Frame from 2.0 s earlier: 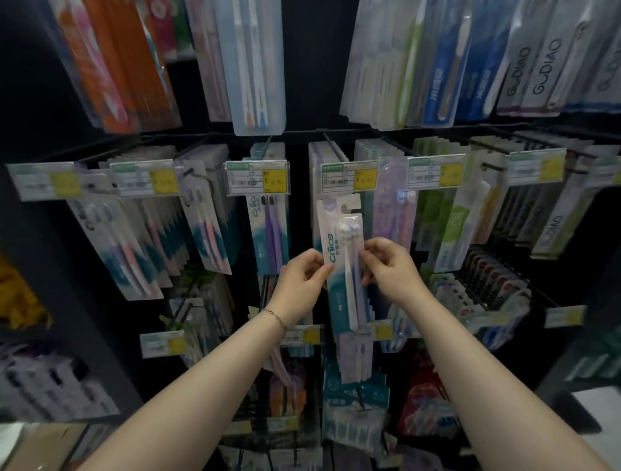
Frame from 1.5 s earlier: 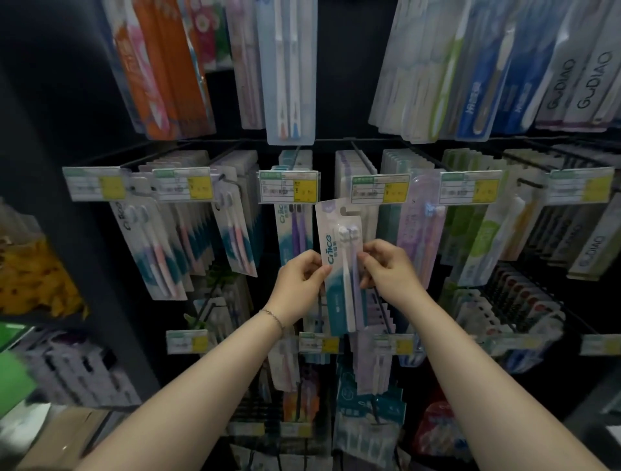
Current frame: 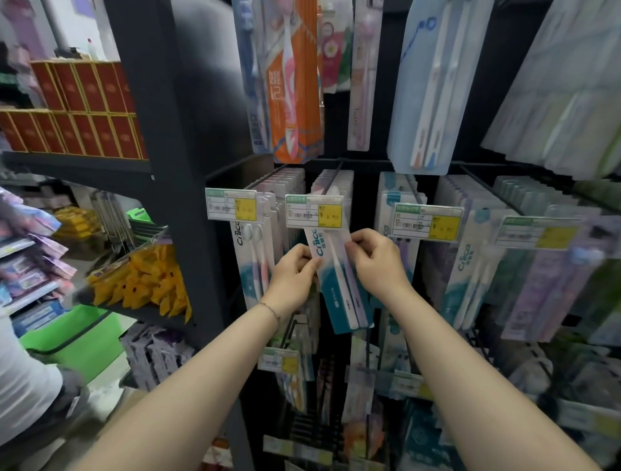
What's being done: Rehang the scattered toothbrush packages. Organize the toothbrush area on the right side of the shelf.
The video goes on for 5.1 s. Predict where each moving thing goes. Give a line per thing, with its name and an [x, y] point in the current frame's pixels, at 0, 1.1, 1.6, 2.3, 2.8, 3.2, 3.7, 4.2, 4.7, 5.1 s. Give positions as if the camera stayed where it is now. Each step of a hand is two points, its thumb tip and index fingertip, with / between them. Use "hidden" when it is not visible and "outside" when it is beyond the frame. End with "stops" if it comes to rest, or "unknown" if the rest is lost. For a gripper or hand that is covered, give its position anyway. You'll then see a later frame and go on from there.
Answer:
teal Cnice pack with white and lilac toothbrushes: [338, 270] [320, 254] [321, 254] [324, 249] stops
teal Cnice pack with pink and purple toothbrushes: hidden [342, 264] [354, 267] [368, 286] [347, 302] [281, 292] [272, 272] [277, 263] [261, 257] [258, 252]
left hand: [318, 254]/[319, 260] [304, 252]/[307, 263] [304, 258]/[306, 263] [328, 293]/[329, 292] [330, 302]/[334, 306] [265, 290]/[274, 293] [251, 254]/[261, 259] [260, 246]/[264, 254] [263, 290]/[250, 274] [321, 324]/[317, 313]
right hand: [349, 241]/[344, 245] [344, 230]/[336, 237] [345, 229]/[336, 238] [386, 283]/[382, 298] [365, 295]/[357, 300] [288, 271]/[284, 277] [278, 234]/[277, 248] [286, 235]/[284, 249] [302, 271]/[308, 278] [354, 312]/[359, 310]

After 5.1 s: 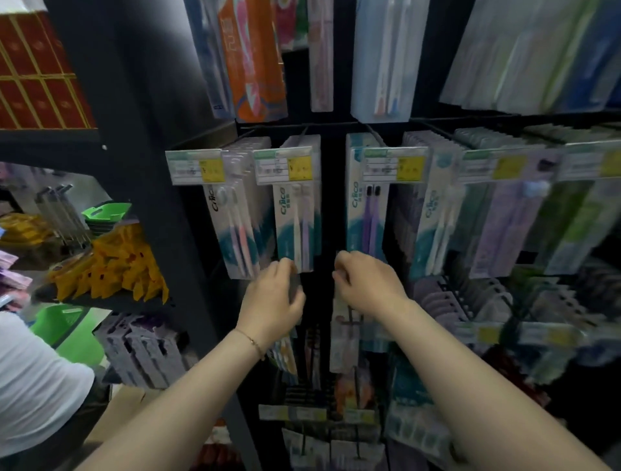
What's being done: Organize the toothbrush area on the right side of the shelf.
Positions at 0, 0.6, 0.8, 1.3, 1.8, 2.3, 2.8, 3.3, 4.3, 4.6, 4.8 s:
GuDiao pack with single pink toothbrush: [343, 335] [343, 335] [343, 335] [343, 335] [343, 335] [348, 343] [350, 346] [341, 356] [446, 361] [526, 338] [576, 324]
left hand: [302, 283]/[297, 273] [347, 329]/[339, 330] [354, 351]/[345, 353] [344, 372]/[336, 373] [335, 341]/[333, 327] [335, 333]/[334, 332] [337, 337]/[339, 340] [333, 351]/[336, 348] [450, 370]/[453, 355] [528, 351]/[525, 345] [580, 338]/[575, 329]
right hand: [333, 268]/[337, 266] [401, 323]/[403, 322] [401, 344]/[402, 339] [380, 372]/[382, 370] [355, 346]/[356, 353] [362, 344]/[361, 341] [364, 343]/[365, 338] [349, 352]/[345, 350] [458, 371]/[450, 362] [540, 346]/[533, 341] [594, 329]/[598, 326]

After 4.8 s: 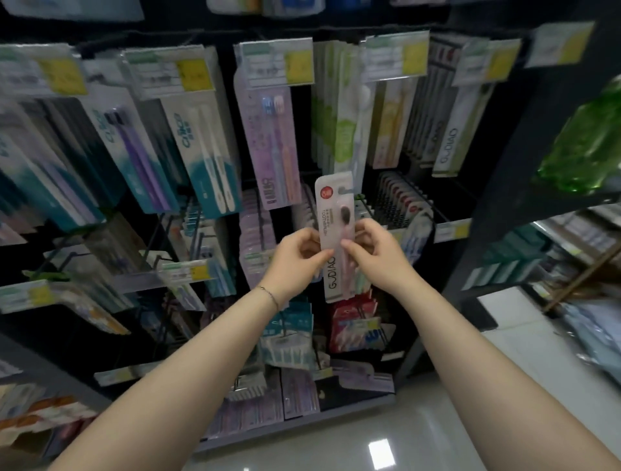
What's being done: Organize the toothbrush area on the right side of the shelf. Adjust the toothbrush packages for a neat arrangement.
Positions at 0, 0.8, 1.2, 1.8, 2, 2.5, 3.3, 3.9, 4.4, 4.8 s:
GuDiao pack with single pink toothbrush: [337, 238] [418, 183] [456, 151] [467, 130] stops
oval blue twin toothbrush pack: [415, 238] [415, 238] [415, 238] [415, 238] [415, 238] [415, 238] [415, 238] [415, 238] [418, 244] [423, 250]
left hand: [332, 250]/[331, 243] [410, 183]/[414, 183] [451, 147]/[454, 147] [472, 120]/[475, 117] [468, 121]/[470, 117] [450, 174]/[447, 170] [429, 276]/[426, 271] [415, 262]/[406, 249] [410, 246]/[408, 243] [409, 249]/[410, 251]
right hand: [341, 239]/[343, 236] [426, 178]/[426, 170] [468, 142]/[465, 134] [488, 117]/[484, 106] [485, 118]/[481, 108] [462, 172]/[461, 165] [454, 267]/[454, 269] [424, 257]/[425, 257] [420, 246]/[423, 229] [426, 248]/[426, 245]

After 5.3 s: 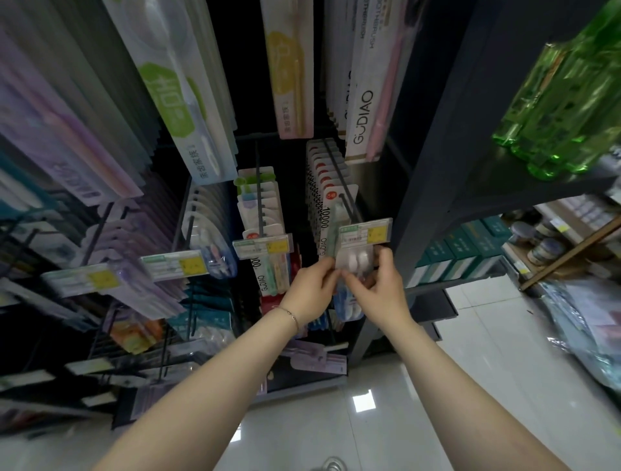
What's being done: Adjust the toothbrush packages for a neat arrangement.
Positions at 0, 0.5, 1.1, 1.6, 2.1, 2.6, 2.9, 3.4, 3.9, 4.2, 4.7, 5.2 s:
oval blue twin toothbrush pack: [351, 275] [279, 296] [204, 286] [203, 283] [205, 258] stops
GuDiao 10000 twin toothbrush pack: [270, 264] [270, 264] [270, 264] [270, 264] [270, 264] [270, 264] [265, 259] [273, 276] [278, 305] [320, 302] [352, 273] [354, 269]
left hand: [337, 270]/[338, 276] [269, 289]/[269, 299] [192, 286]/[196, 300] [186, 276]/[199, 272] [192, 275]/[192, 268] [205, 290]/[199, 288] [249, 288]/[249, 284] [260, 259]/[260, 254] [278, 291]/[277, 284] [304, 287]/[312, 292] [341, 252]/[349, 255] [344, 249]/[348, 251]
right hand: [342, 272]/[362, 255] [277, 296]/[292, 272] [212, 290]/[221, 263] [206, 277]/[211, 247] [217, 275]/[226, 249] [272, 276]/[275, 280] [280, 256]/[279, 250] [283, 253]/[273, 249] [295, 274]/[291, 286] [337, 272]/[331, 283] [379, 247]/[366, 244] [376, 244]/[365, 238]

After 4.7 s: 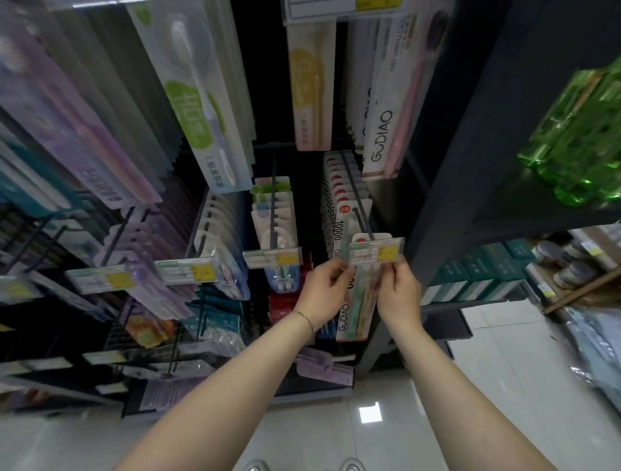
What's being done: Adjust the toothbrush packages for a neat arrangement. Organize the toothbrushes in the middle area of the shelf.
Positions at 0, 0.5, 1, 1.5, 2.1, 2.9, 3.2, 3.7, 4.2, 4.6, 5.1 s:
GuDiao 10000 twin toothbrush pack: [361, 288] [363, 285] [374, 283] [363, 282] [363, 281] [353, 248] stops
oval blue twin toothbrush pack: [282, 264] [282, 264] [282, 264] [282, 264] [282, 264] [282, 264] [283, 261] [284, 289] [272, 298] [228, 311] [212, 301]
left hand: [351, 267]/[359, 271] [354, 264]/[358, 266] [366, 250]/[370, 237] [370, 248]/[372, 242] [369, 245]/[369, 229] [277, 285]/[275, 281] [271, 269]/[272, 266] [271, 284]/[273, 285] [258, 292]/[249, 302] [209, 307]/[212, 313] [190, 285]/[198, 297]
right hand: [390, 264]/[377, 260] [388, 261]/[376, 254] [392, 262]/[381, 254] [386, 262]/[377, 248] [382, 257]/[373, 250] [327, 279]/[325, 279] [293, 267]/[288, 253] [283, 285]/[289, 271] [273, 296]/[279, 285] [224, 312]/[228, 300] [213, 293]/[216, 282]

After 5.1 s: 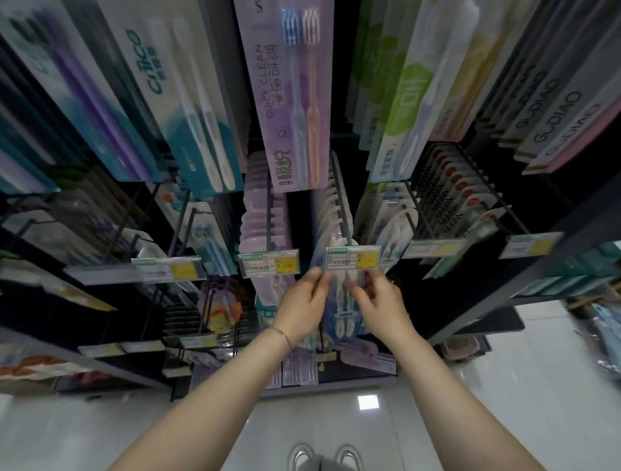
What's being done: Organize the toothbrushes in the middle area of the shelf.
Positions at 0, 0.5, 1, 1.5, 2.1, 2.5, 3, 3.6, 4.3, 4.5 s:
oval blue twin toothbrush pack: [343, 289] [343, 270] [338, 255] [338, 255] [338, 255] [338, 255] [338, 255] hidden hidden hidden
oval blue twin toothbrush pack: [394, 240] [394, 240] [394, 240] [402, 242] [422, 281] [419, 292] [377, 300] [342, 278] [340, 270] [337, 264]
left hand: [334, 272]/[331, 285] [334, 265]/[326, 251] [360, 288]/[359, 292] [397, 246]/[385, 224] [410, 257]/[398, 256] [405, 267]/[391, 267] [356, 281]/[364, 285] [320, 270]/[330, 263] [321, 263]/[324, 259] [316, 272]/[316, 279]
right hand: [349, 281]/[350, 271] [353, 271]/[349, 261] [393, 264]/[394, 270] [408, 234]/[405, 228] [434, 251]/[429, 259] [428, 259]/[424, 259] [386, 274]/[384, 284] [359, 261]/[350, 263] [355, 261]/[351, 252] [362, 260]/[359, 254]

